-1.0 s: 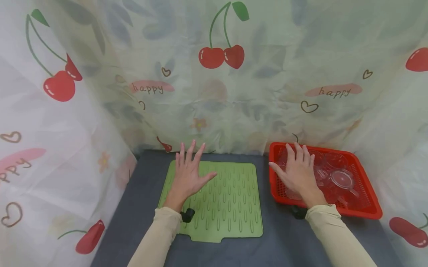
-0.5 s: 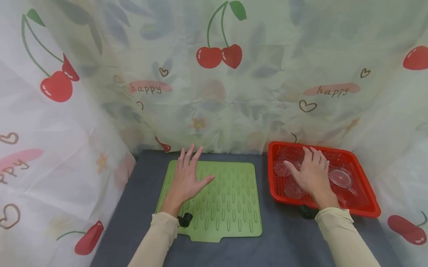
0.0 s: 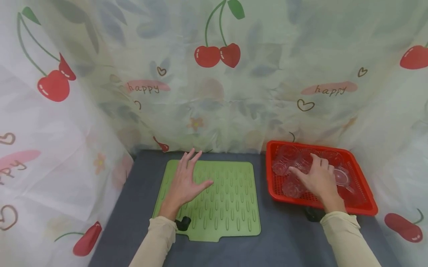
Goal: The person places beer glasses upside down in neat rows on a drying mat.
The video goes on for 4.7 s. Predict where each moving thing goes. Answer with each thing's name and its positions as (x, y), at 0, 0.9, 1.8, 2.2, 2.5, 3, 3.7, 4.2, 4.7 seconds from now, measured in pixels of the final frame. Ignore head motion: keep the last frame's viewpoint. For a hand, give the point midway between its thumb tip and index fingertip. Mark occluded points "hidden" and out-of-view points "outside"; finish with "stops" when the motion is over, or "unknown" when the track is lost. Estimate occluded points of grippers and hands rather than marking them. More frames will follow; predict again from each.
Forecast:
clear ribbed beer glass with handle: (296, 185) (296, 185) (299, 182) (301, 176) (298, 171) (292, 162) (268, 162) (254, 164) (241, 167)
left hand: (207, 165) (204, 168) (204, 170) (204, 169) (204, 170) (205, 168) (205, 165) (210, 163) (219, 162)
right hand: (298, 162) (292, 172) (298, 171) (301, 164) (300, 160) (299, 152) (279, 154) (267, 157) (256, 160)

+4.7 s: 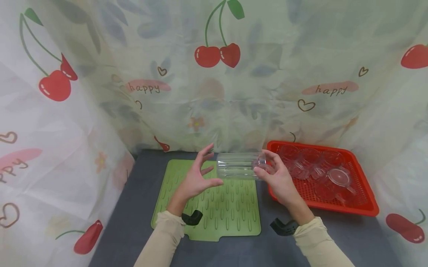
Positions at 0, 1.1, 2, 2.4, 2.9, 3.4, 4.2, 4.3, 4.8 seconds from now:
clear ribbed beer glass with handle: (241, 166) (229, 172) (223, 173) (215, 170) (204, 167) (194, 164) (185, 161) stops
left hand: (219, 161) (223, 167) (219, 170) (211, 167) (202, 164) (195, 160) (188, 154) stops
right hand: (256, 159) (244, 165) (249, 166) (264, 164) (275, 162) (280, 162) (282, 164) stops

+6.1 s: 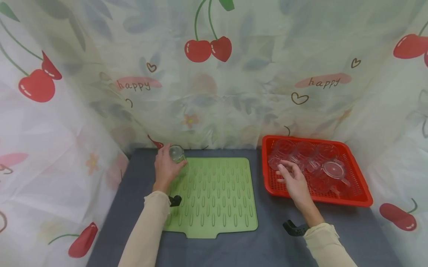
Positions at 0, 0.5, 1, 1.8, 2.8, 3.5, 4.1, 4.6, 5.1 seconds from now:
left hand: (180, 151) (180, 148) (186, 152) (196, 162) (199, 169) (198, 172) stops
right hand: (278, 162) (282, 158) (285, 154) (279, 144) (274, 145) (274, 152) (276, 153) (280, 151) (281, 148)

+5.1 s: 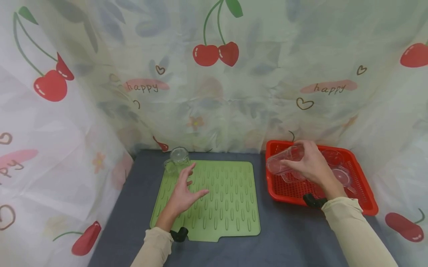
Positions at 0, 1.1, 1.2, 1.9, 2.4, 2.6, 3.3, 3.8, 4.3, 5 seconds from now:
clear ribbed beer glass with handle: (286, 159) (256, 162) (252, 163) (237, 172) (230, 176) (229, 178) (228, 183) (227, 184) (224, 185) (217, 177)
left hand: (203, 175) (205, 171) (206, 170) (214, 169) (218, 169) (219, 169) (221, 179) (221, 179) (218, 177) (215, 170)
right hand: (285, 152) (266, 158) (263, 159) (249, 166) (243, 170) (242, 171) (238, 177) (238, 178) (236, 182) (251, 176)

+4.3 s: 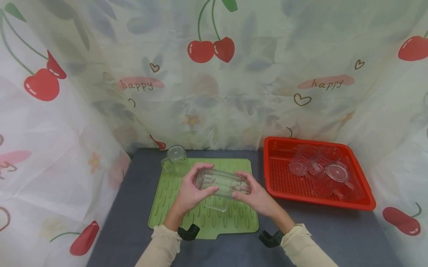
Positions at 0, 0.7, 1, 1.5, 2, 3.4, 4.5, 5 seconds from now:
clear ribbed beer glass with handle: (221, 183) (214, 176) (210, 172) (208, 172) (206, 167) (209, 159) stops
left hand: (215, 175) (212, 169) (211, 167) (211, 167) (211, 161) (216, 152) stops
right hand: (233, 180) (249, 174) (257, 170) (268, 166) (271, 165) (271, 167) (271, 168) (279, 162)

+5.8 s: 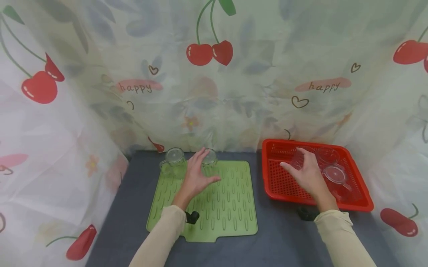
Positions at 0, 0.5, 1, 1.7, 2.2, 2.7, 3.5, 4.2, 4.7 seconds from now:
clear ribbed beer glass with handle: (300, 161) (300, 161) (300, 161) (297, 162) (295, 164) (294, 165) (291, 161) (284, 158) (274, 159)
left hand: (215, 163) (213, 169) (212, 177) (212, 182) (211, 183) (209, 182) (207, 179) (206, 177) (209, 175)
right hand: (288, 155) (295, 151) (295, 150) (296, 155) (294, 157) (293, 157) (292, 155) (289, 152) (282, 153)

